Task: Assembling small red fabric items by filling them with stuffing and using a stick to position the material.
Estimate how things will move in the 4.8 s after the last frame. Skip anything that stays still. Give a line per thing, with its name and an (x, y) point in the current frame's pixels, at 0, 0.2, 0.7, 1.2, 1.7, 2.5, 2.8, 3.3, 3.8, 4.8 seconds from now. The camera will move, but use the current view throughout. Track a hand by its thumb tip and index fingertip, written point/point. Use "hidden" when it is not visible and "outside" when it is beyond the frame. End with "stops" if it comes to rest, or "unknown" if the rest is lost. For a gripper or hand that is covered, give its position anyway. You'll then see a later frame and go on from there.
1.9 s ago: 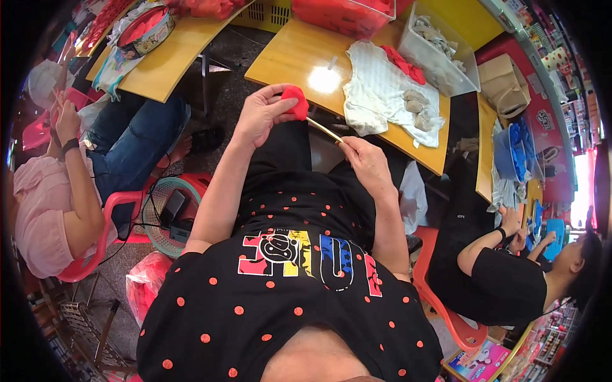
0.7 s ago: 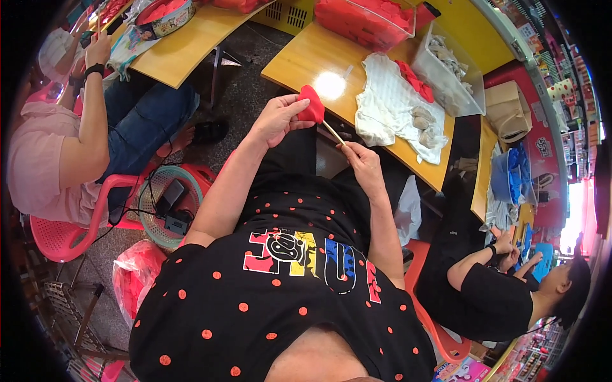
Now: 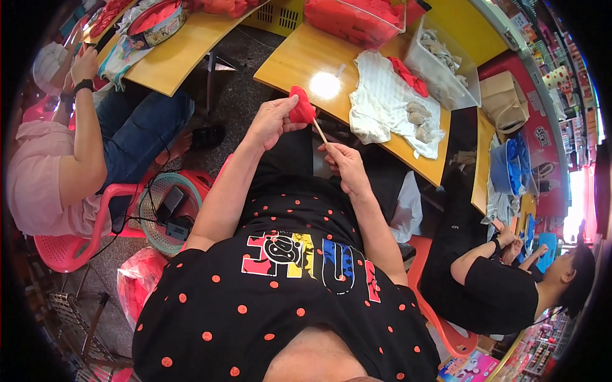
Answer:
small red fabric piece: (302, 106) (296, 101) (299, 111) (296, 106) (290, 102) (298, 115) (298, 118) (296, 112) (292, 105) (294, 105)
thin wooden stick: (320, 132) (315, 125) (318, 135) (312, 134) (310, 132) (315, 138) (318, 139) (316, 132) (309, 131) (309, 126)
left hand: (297, 96)/(308, 104) (285, 90)/(296, 94) (292, 96)/(303, 101) (287, 93)/(299, 95) (278, 87)/(291, 86) (298, 104)/(305, 106) (300, 108)/(305, 111) (286, 95)/(297, 98) (286, 94)/(293, 92) (285, 92)/(293, 90)

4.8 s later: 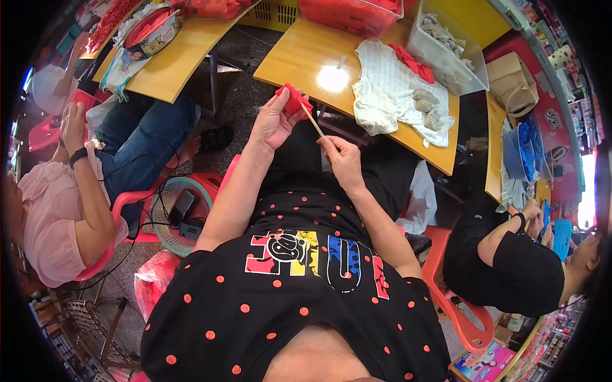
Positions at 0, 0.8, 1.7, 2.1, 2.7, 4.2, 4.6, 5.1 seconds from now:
thin wooden stick: (313, 121) (318, 123) (324, 126) (322, 128) (314, 129) (316, 125) (314, 130) (322, 126)
left hand: (284, 89)/(292, 86) (283, 90)/(291, 88) (285, 93)/(295, 93) (289, 94)/(297, 96) (281, 91)/(294, 91) (285, 92)/(291, 90) (290, 94)/(296, 95) (296, 98)/(300, 98)
right hand: (324, 141)/(318, 146) (333, 141)/(329, 144) (337, 139)/(334, 142) (333, 140)/(330, 143) (324, 141)/(319, 153) (327, 139)/(325, 149) (324, 138)/(320, 153) (337, 140)/(334, 151)

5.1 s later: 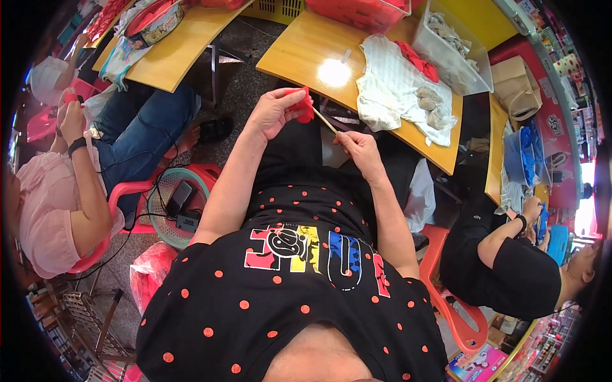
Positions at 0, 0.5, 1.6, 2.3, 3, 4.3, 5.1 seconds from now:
small red fabric piece: (301, 104) (304, 111) (301, 101) (311, 96) (308, 91) (310, 95) (306, 105)
left hand: (299, 90)/(304, 91) (307, 99)/(311, 99) (290, 85)/(298, 85) (288, 85)/(294, 84) (293, 98)/(292, 89) (294, 84)/(298, 81) (303, 93)/(306, 89)
right hand: (339, 134)/(336, 145) (335, 135)/(333, 143) (325, 134)/(321, 149) (341, 132)/(346, 133) (335, 132)/(329, 145) stops

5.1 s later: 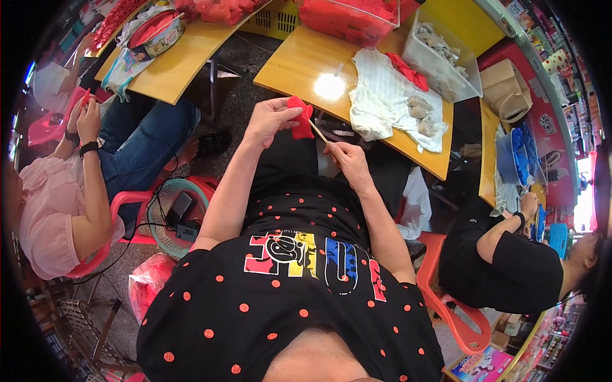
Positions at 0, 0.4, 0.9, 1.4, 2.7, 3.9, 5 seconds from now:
small red fabric piece: (301, 117) (300, 115) (299, 113) (297, 115) (299, 114) (321, 128) (325, 136)
thin wooden stick: (318, 132) (317, 130) (314, 130) (311, 131) (335, 109) (331, 105) (330, 115)
left hand: (298, 106)/(300, 102) (292, 98)/(299, 99) (289, 96)/(297, 98) (288, 96)/(297, 96) (287, 95)/(296, 98) (311, 109)/(320, 112) (325, 125)/(327, 129)
right hand: (330, 145)/(326, 157) (327, 143)/(323, 155) (325, 142)/(321, 156) (322, 143)/(318, 157) (330, 137)/(328, 138) (333, 137)/(335, 132) (334, 141)/(339, 141)

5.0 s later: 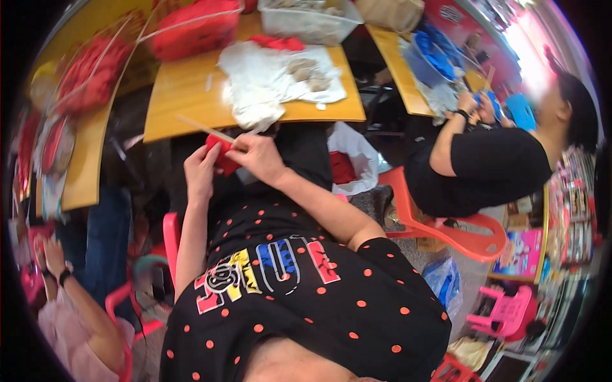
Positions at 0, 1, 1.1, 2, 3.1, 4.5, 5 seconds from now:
small red fabric piece: (222, 154) (227, 153) (229, 154) (223, 158) (232, 147) (195, 143) (199, 148)
thin wooden stick: (214, 133) (240, 135) (242, 131) (215, 141) (244, 116) (229, 137) (230, 143)
left hand: (217, 144)/(222, 145) (222, 148)/(226, 144) (222, 148)/(227, 145) (211, 146)/(218, 150) (229, 162)/(229, 160) (186, 142)/(190, 139) (196, 143)/(199, 142)
right hand: (231, 153)/(236, 150) (236, 144)/(239, 148) (237, 141)/(239, 144) (233, 159)/(234, 157) (240, 137)/(245, 142) (254, 139)/(253, 134) (250, 144)/(247, 138)

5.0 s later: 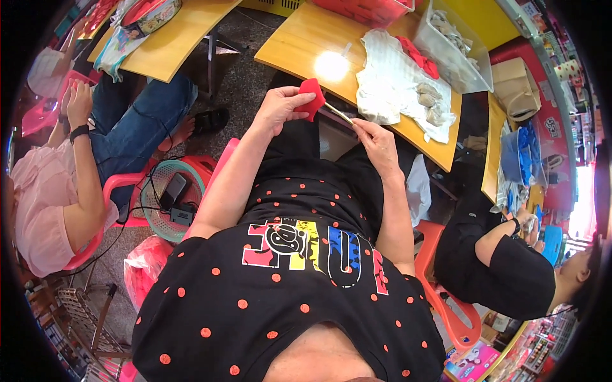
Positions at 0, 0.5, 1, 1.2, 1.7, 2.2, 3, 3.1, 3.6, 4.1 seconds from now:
left hand: (312, 93)/(312, 93) (316, 100)/(314, 100) (320, 104)/(319, 102) (316, 94)/(320, 92) (319, 103)/(317, 104) (316, 97)/(314, 99) (302, 84)/(311, 88) (302, 85)/(311, 89) (307, 92)/(312, 92) (302, 85)/(308, 87)
right hand: (356, 128)/(355, 120) (354, 131)/(351, 125) (348, 130)/(343, 126) (348, 128)/(342, 125) (352, 132)/(348, 128) (348, 129)/(341, 127) (350, 122)/(342, 122) (350, 121)/(342, 120) (354, 120)/(347, 117) (347, 122)/(340, 120)

